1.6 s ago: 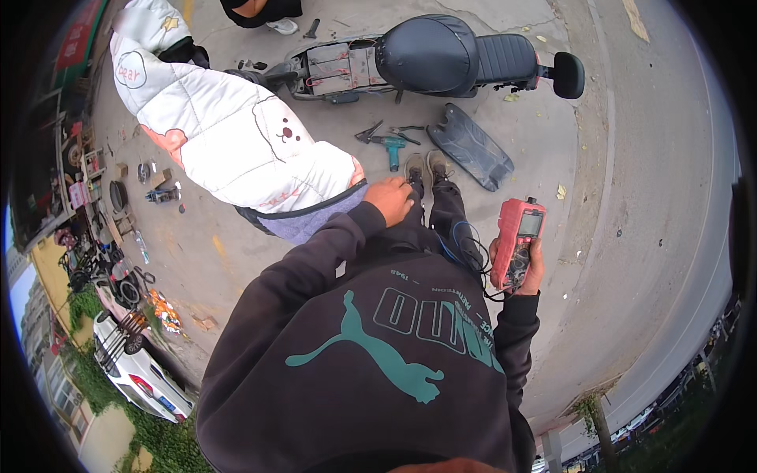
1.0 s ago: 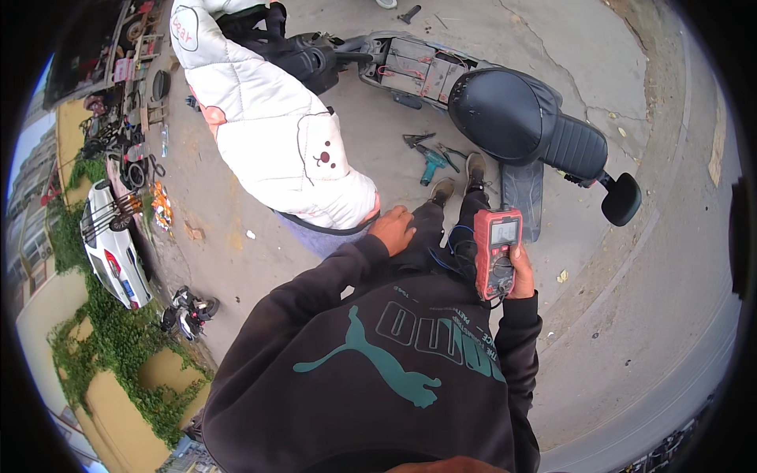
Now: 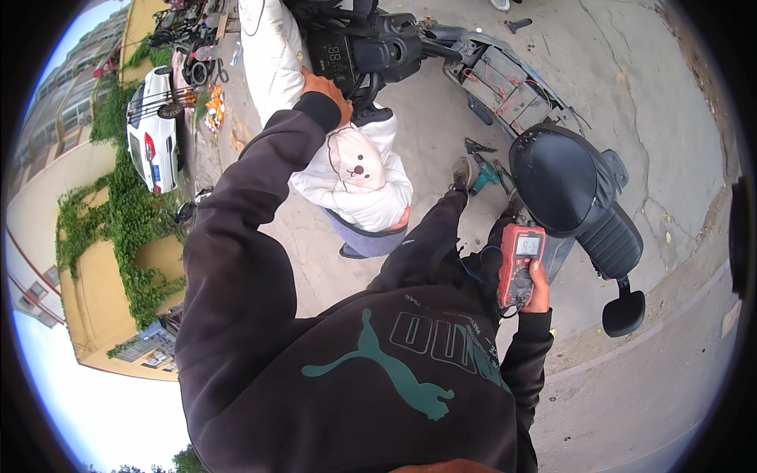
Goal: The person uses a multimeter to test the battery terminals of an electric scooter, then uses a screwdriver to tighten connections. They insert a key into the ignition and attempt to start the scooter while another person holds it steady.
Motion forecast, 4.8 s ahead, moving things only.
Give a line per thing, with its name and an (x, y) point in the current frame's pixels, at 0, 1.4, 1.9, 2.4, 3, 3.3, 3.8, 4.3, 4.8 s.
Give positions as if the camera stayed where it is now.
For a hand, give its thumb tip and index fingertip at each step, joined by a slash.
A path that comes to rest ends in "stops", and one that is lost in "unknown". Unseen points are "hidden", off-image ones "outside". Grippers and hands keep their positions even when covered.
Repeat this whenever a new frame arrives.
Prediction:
red multimeter: (520, 265) (524, 158) (530, 167) (526, 163) (543, 176) (524, 157) (518, 152) (517, 149) (481, 161)
white quilted scooter cover with bear print: (325, 142) (326, 172) stops
ignition key: hidden (393, 20) (418, 32) (406, 29) (413, 28) (413, 28) (412, 30) hidden hidden
left hand: (350, 100)/(324, 100) (443, 77)/(417, 66) (418, 26)/(428, 27) (407, 27)/(422, 26) (408, 21)/(422, 21) (407, 26)/(420, 22) (405, 25)/(421, 22) (434, 50)/(450, 47) (463, 158)/(489, 160)
right hand: (534, 261)/(518, 251) (541, 158)/(527, 170) (540, 158)/(524, 171) (538, 153)/(521, 167) (544, 160)/(526, 172) (535, 146)/(518, 165) (537, 149)/(517, 167) (541, 154)/(521, 167) (478, 174)/(498, 171)

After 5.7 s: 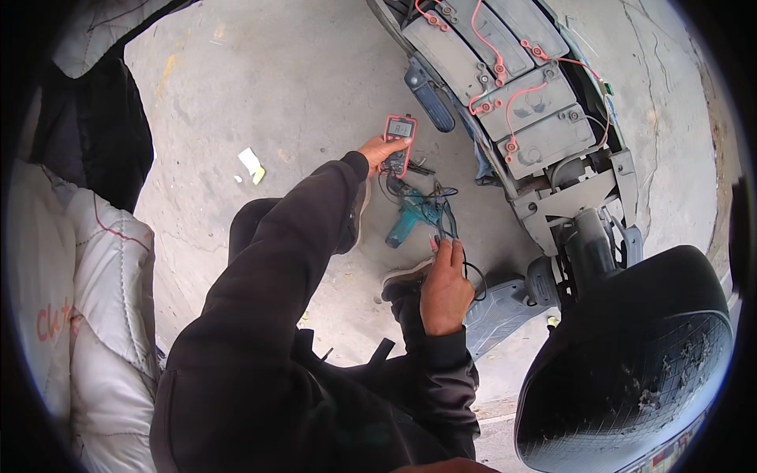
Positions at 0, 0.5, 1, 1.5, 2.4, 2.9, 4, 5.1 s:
red multimeter: (397, 144) (441, 121) (432, 134) stops
red-tipped test probe with blue lead: (451, 245) (443, 250) (480, 205) (492, 243) (572, 217) (410, 258) (525, 211) (513, 215)
black test probe with blue tape: (439, 242) (426, 239) (463, 196) (448, 173) (436, 25) (482, 229) (474, 193) (465, 206)
left hand: (408, 137)/(407, 145) (448, 124)/(434, 121) (419, 160)/(428, 145) (457, 149)/(473, 134) (439, 28)/(449, 25) (494, 217)/(495, 215) (486, 204)/(504, 184) (466, 237)/(488, 217)
right hand: (439, 263)/(450, 243) (426, 255)/(436, 227) (459, 201)/(468, 182) (483, 227)/(508, 201) (574, 220)/(566, 201) (409, 250)/(413, 239) (528, 212)/(528, 201) (517, 216)/(511, 204)

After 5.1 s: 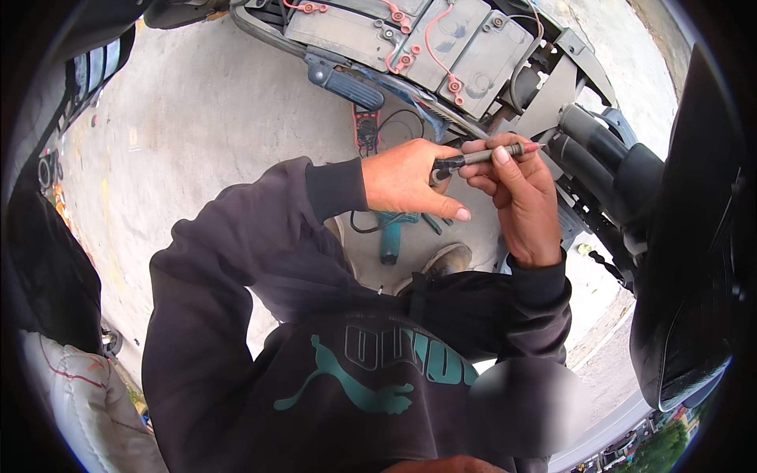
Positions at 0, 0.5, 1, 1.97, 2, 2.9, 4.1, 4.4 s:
red-tipped test probe with blue lead: (497, 153) (514, 157) (487, 147) (521, 116) (527, 110) (557, 99) (553, 43) (541, 35)
black test probe with blue tape: (440, 175) (330, 54) (419, 100) (377, 25) (376, 18) outside hidden hidden
left hand: (460, 207)/(471, 175) outside (437, 65)/(452, 82) (422, 31)/(440, 21) (411, 12)/(431, 6) outside outside outside
right hand: (502, 149)/(488, 142) (519, 158)/(520, 146) (452, 127)/(456, 124) (492, 121)/(497, 96) (503, 117)/(508, 91) (537, 86)/(552, 73) (547, 30)/(532, 23) (534, 23)/(523, 20)

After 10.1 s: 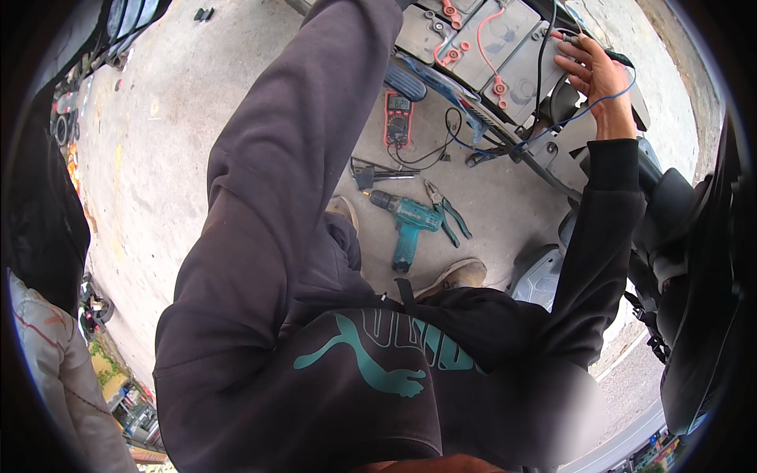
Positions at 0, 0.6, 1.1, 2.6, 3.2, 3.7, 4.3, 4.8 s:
red-tipped test probe with blue lead: (588, 46) (584, 44) (587, 46) (596, 94) (599, 94) (575, 67) (572, 64) (572, 59)
black test probe with blue tape: hidden hidden hidden (565, 67) (596, 61) (561, 49) (551, 50) (547, 44)
small green and white wire connector: hidden hidden hidden hidden (558, 6) outside outside outside
left hand: outside outside outside (551, 44)/(546, 38) outside outside outside outside
right hand: (582, 37)/(570, 38) (578, 37)/(567, 37) (584, 39)/(567, 37) (567, 76)/(566, 62) (593, 78)/(596, 81) (558, 63)/(564, 61) (550, 67)/(558, 67) (548, 63)/(555, 63)

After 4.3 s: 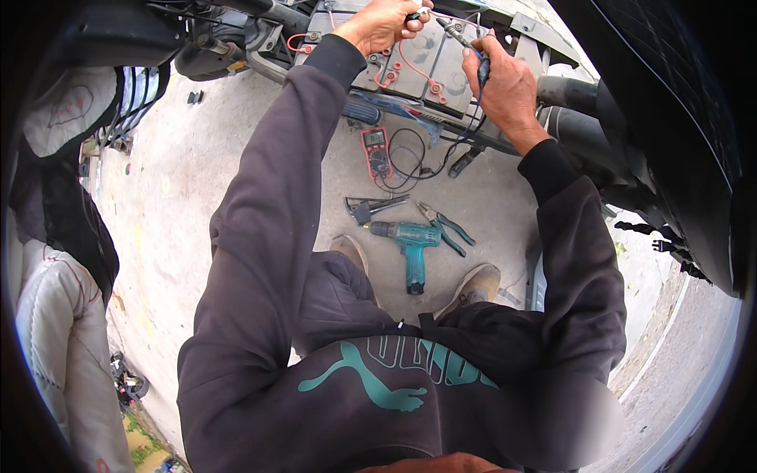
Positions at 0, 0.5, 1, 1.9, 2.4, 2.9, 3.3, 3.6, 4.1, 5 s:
red-tipped test probe with blue lead: (483, 41) (479, 37) (484, 28) (460, 30) (463, 29) (532, 41) (502, 32) stops
black test probe with blue tape: (461, 39) (454, 35) (449, 32) (443, 22) (453, 26) outside (469, 5) hidden hidden hidden
left hand: outside/(425, 6) (417, 2)/(421, 9) (420, 4)/(428, 13) (410, 5)/outside (446, 29)/(449, 14) (442, 5)/outside outside stops
right hand: (465, 53)/(475, 50) (461, 49)/(469, 48) (464, 55)/(471, 48) (457, 36)/(464, 35) (451, 30)/(462, 30) (525, 28)/(510, 25) (498, 25)/(489, 28) (492, 26)/(485, 31) stops

